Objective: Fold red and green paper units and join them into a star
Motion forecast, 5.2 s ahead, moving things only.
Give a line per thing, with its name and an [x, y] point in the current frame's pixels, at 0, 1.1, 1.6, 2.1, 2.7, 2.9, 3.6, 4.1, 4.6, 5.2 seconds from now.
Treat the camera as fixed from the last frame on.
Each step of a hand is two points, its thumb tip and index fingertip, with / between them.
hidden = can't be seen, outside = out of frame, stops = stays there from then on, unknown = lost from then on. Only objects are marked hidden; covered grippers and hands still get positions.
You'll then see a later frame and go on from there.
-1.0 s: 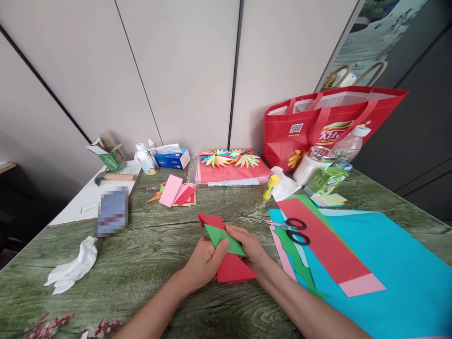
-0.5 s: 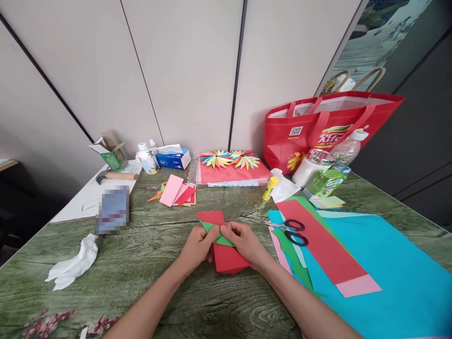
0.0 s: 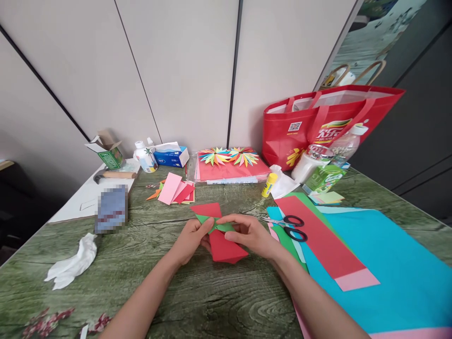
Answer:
left hand: [217, 222]/[219, 236] [218, 224]/[221, 236] [217, 224]/[219, 233] [217, 223]/[219, 227] [215, 222]/[220, 226] [217, 223]/[220, 228] [217, 226]/[221, 229] [218, 225]/[220, 230] [216, 218]/[214, 237] [216, 222]/[207, 240]
right hand: [225, 236]/[217, 225] [224, 232]/[221, 237] [225, 236]/[224, 237] [223, 232]/[222, 235] [222, 233]/[221, 234] [222, 234]/[222, 237] [225, 241]/[220, 235] [222, 236]/[219, 234] [227, 222]/[217, 224] [226, 233]/[225, 232]

